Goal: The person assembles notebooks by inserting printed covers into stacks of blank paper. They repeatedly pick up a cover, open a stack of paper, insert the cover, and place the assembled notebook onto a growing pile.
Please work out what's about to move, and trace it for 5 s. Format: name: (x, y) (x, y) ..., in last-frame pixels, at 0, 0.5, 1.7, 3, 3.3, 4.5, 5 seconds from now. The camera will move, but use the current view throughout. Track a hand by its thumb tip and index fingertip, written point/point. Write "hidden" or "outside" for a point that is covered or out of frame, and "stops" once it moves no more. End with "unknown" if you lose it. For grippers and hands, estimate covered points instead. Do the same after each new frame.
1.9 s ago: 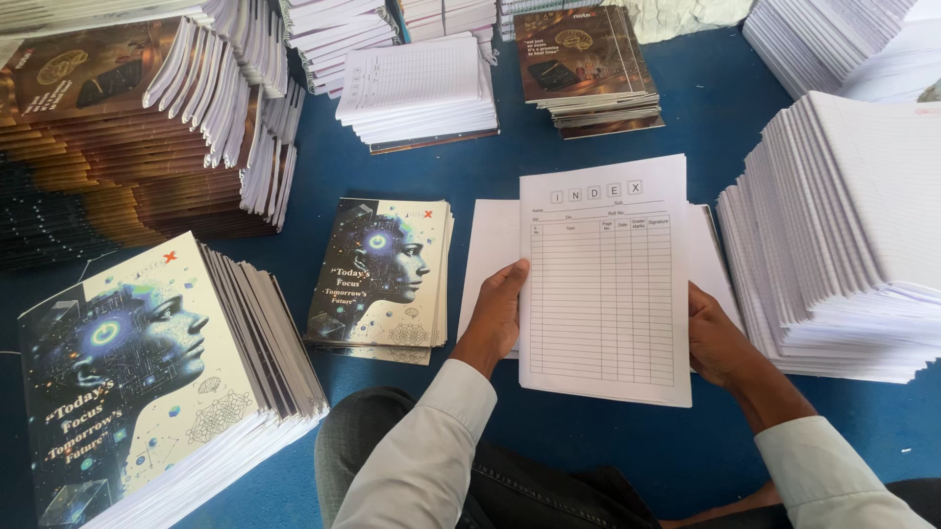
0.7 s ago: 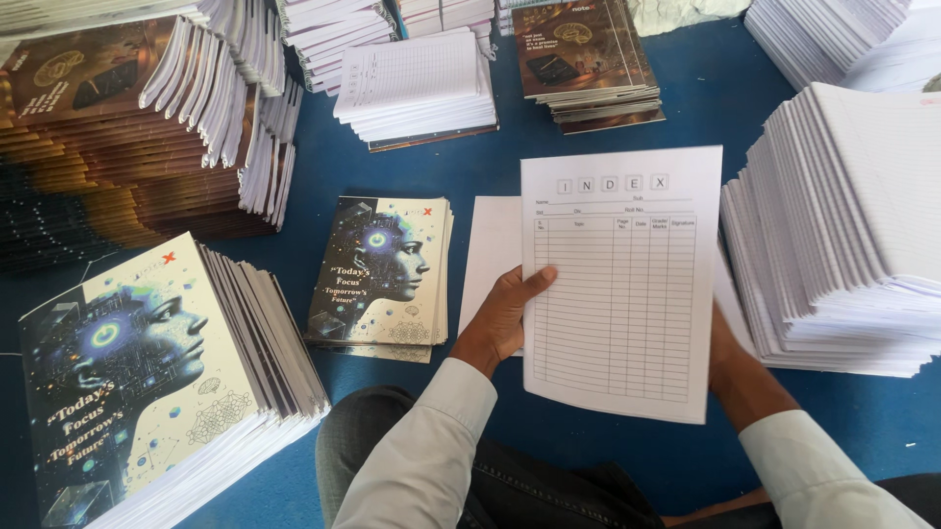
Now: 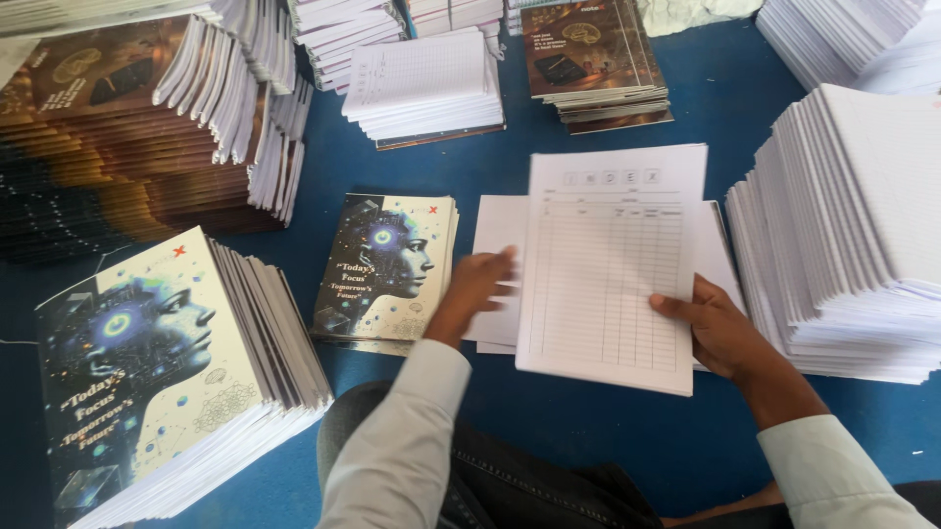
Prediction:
paper bundle with index page: (610, 270) (614, 272) (605, 280) (642, 265) (675, 266) hidden hidden
notebook cover with blue face print: (385, 266) (390, 267) (479, 256) (542, 245) (575, 262) (592, 270) (602, 266)
left hand: (511, 254)/(509, 271) (440, 304)/(418, 291) (521, 280)/(511, 284) (496, 250)/(477, 252) (503, 250)/(505, 244) (519, 254)/(524, 245) (533, 262)/(533, 244)
right hand: (652, 300)/(649, 280) (655, 301)/(652, 281) (641, 307)/(638, 287) (647, 295)/(638, 275) (648, 300)/(633, 278) (640, 306)/(623, 289) (651, 303)/(634, 287)

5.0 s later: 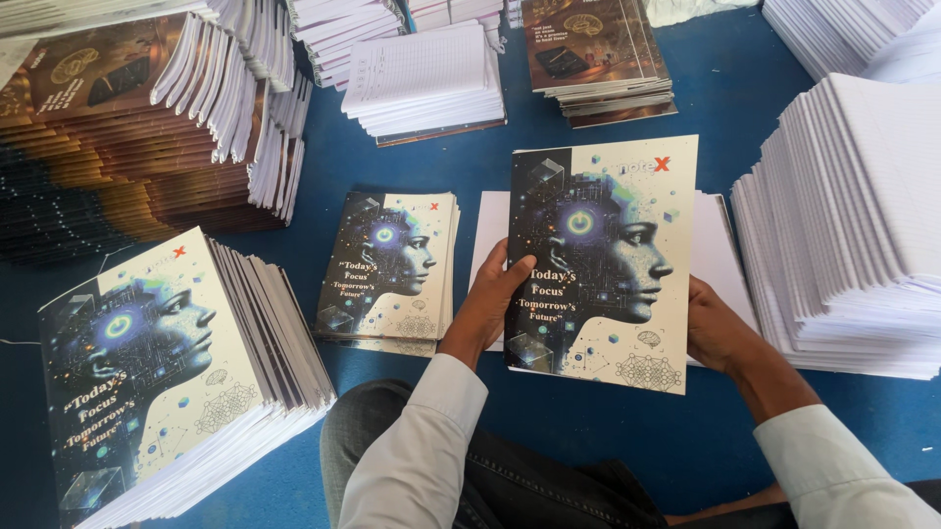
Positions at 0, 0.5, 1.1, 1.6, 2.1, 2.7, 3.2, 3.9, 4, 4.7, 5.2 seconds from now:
notebook cover with blue face print: (601, 263) (588, 257) (581, 249) (447, 213) (147, 319) (150, 363) (153, 362) (139, 370) stops
folded white index sheet: (716, 253) (716, 253) (716, 253) (716, 253) (716, 253) (716, 253) (716, 253) (716, 253) (716, 253) (554, 304) (572, 308)
left hand: (532, 260)/(533, 241) (528, 261)/(533, 255) (519, 261)/(520, 253) (393, 300)/(385, 273) (87, 397)/(92, 374) (85, 422)/(85, 417) (111, 417)/(41, 424) (476, 257)/(473, 255) (488, 261)/(486, 264) (490, 282)/(457, 294) (514, 302)/(505, 314)
right hand: (651, 300)/(634, 284) (649, 279)/(644, 256) (646, 284)/(636, 257) (645, 282)/(648, 271) (628, 296)/(625, 299) (625, 304)/(622, 308) (621, 306)/(616, 304) (570, 369)/(562, 315) (571, 368)/(561, 322) (580, 335)/(578, 321) (595, 323)/(596, 318)

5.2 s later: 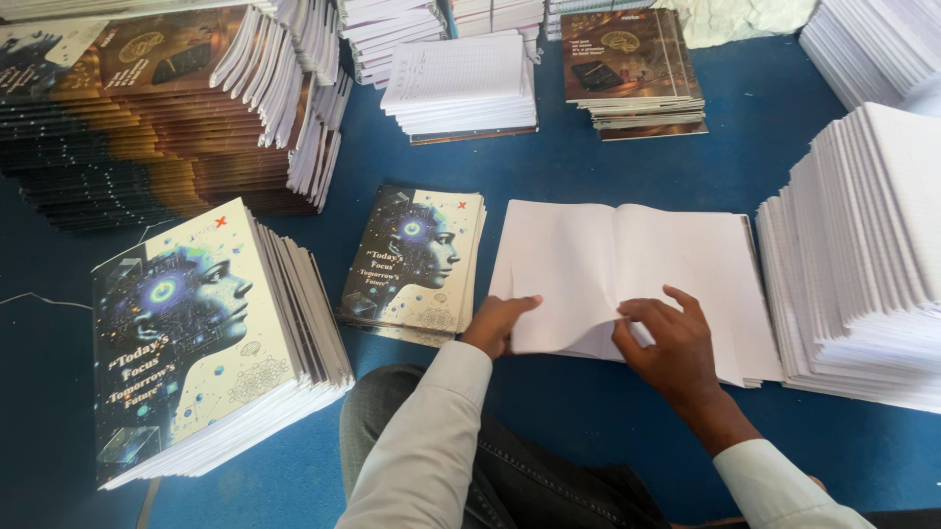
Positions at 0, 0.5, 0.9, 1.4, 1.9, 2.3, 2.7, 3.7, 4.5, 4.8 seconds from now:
folded white index sheet: (617, 284) (625, 290) (622, 289) (622, 291) (619, 289) (618, 286) (618, 284) (638, 283) (621, 286) (644, 305)
bundle of lined paper: (910, 184) (910, 184) outside outside outside (927, 237) (904, 231) (709, 259) (693, 255) (665, 166)
left hand: (539, 296)/(528, 309) (524, 302)/(519, 303) (523, 298)/(519, 298) (523, 293)/(519, 295) (523, 289)/(519, 292) (526, 280)/(524, 281) (535, 272)/(533, 270) (590, 283)/(572, 270) (570, 255)/(582, 269) (569, 260)/(578, 256)
right hand: (620, 319)/(621, 315) (739, 231)/(764, 227) (890, 232)/(925, 226) (883, 244)/(918, 248) outside outside outside (708, 291)/(716, 284) (703, 291)/(703, 284) (697, 297)/(681, 286)

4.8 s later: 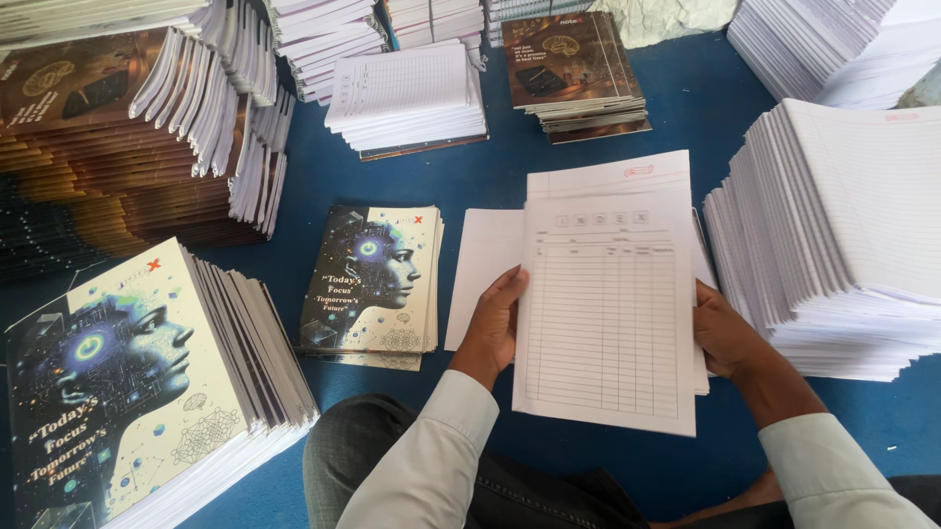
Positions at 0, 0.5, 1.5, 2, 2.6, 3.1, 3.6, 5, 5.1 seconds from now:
folded white index sheet: (606, 312) (600, 291) (595, 287) (588, 283) (581, 291) stops
bundle of lined paper: (612, 179) (592, 168) hidden hidden hidden hidden hidden hidden hidden
left hand: (529, 273)/(538, 267) (513, 261)/(532, 261) (508, 257)/(527, 257) (511, 259)/(517, 267) (543, 285)/(540, 272) (548, 290)/(552, 273) (543, 288)/(543, 276) (429, 323)/(411, 306) (430, 308)/(420, 308)
right hand: (655, 300)/(640, 289) (646, 308)/(632, 289) (641, 313)/(628, 297) (635, 312)/(622, 297) (629, 311)/(618, 303) (669, 263)/(615, 295) (637, 296)/(628, 289) (626, 317)/(618, 297) (626, 316)/(619, 296)

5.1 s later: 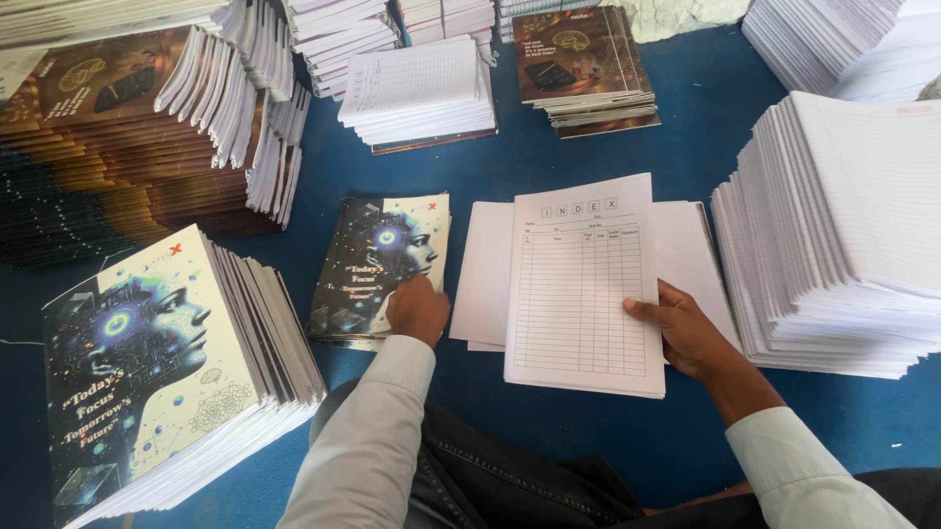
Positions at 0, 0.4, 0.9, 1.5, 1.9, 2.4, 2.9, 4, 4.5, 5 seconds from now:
folded white index sheet: (585, 287) (590, 283) (599, 272) (619, 274) (631, 278) (633, 268) (665, 233) hidden hidden hidden
notebook cover with blue face print: (382, 266) (423, 258) (452, 253) (543, 266) (548, 285) (544, 266) (573, 264) (583, 266) (592, 258) (572, 255)
left hand: (437, 296)/(429, 295) (462, 272)/(453, 289) (490, 267)/(483, 286) (581, 302)/(582, 297) (519, 280)/(499, 278) (522, 275)/(488, 267) (501, 253)/(515, 248) (500, 247)/(521, 244) (520, 252)/(534, 257) (507, 249)/(517, 256)
right hand: (627, 304)/(622, 285) (633, 300)/(629, 279) (641, 289)/(637, 272) (628, 294)/(626, 277) (629, 299)/(626, 283) (626, 292)/(620, 275) (635, 291)/(619, 270) (636, 298)/(620, 279) (643, 287)/(631, 280) (638, 280)/(635, 250)

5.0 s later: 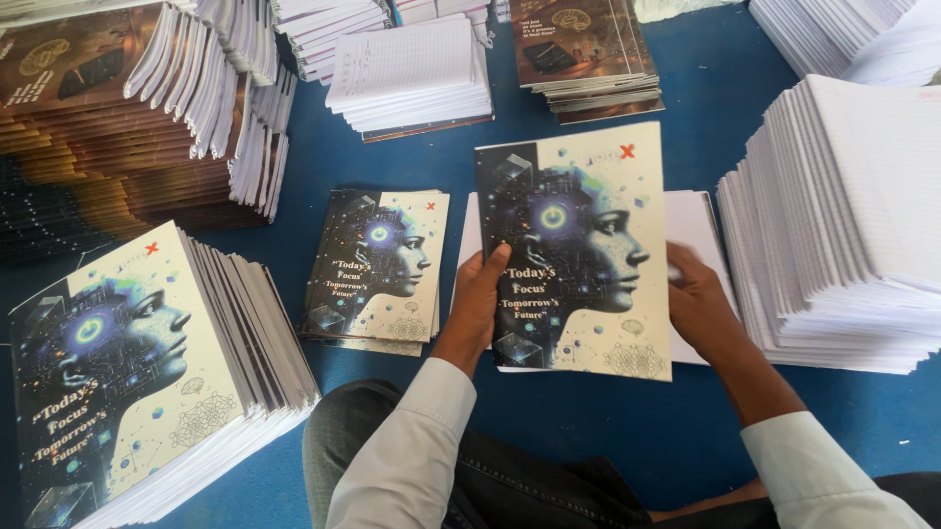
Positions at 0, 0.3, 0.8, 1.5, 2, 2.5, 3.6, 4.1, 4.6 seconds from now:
notebook cover with blue face print: (575, 253) (568, 250) (561, 242) (157, 309) (139, 361) (141, 361) (125, 359) stops
folded white index sheet: (691, 223) (691, 223) (691, 223) (691, 223) (691, 223) (691, 223) (691, 223) (553, 283) (546, 294)
left hand: (507, 248)/(518, 255) (504, 246)/(516, 252) (506, 294)/(500, 262) (94, 386)/(97, 353) (73, 419)/(75, 404) (92, 431)/(31, 449) (479, 281)/(467, 279) (484, 294)/(473, 293) (512, 284)/(514, 291)
right hand: (644, 279)/(640, 248) (643, 283)/(640, 250) (641, 277)/(629, 250) (636, 288)/(631, 293) (634, 295)/(627, 301) (627, 301)/(623, 305) (602, 356)/(601, 317) (596, 352)/(599, 313) (530, 346)/(536, 320)

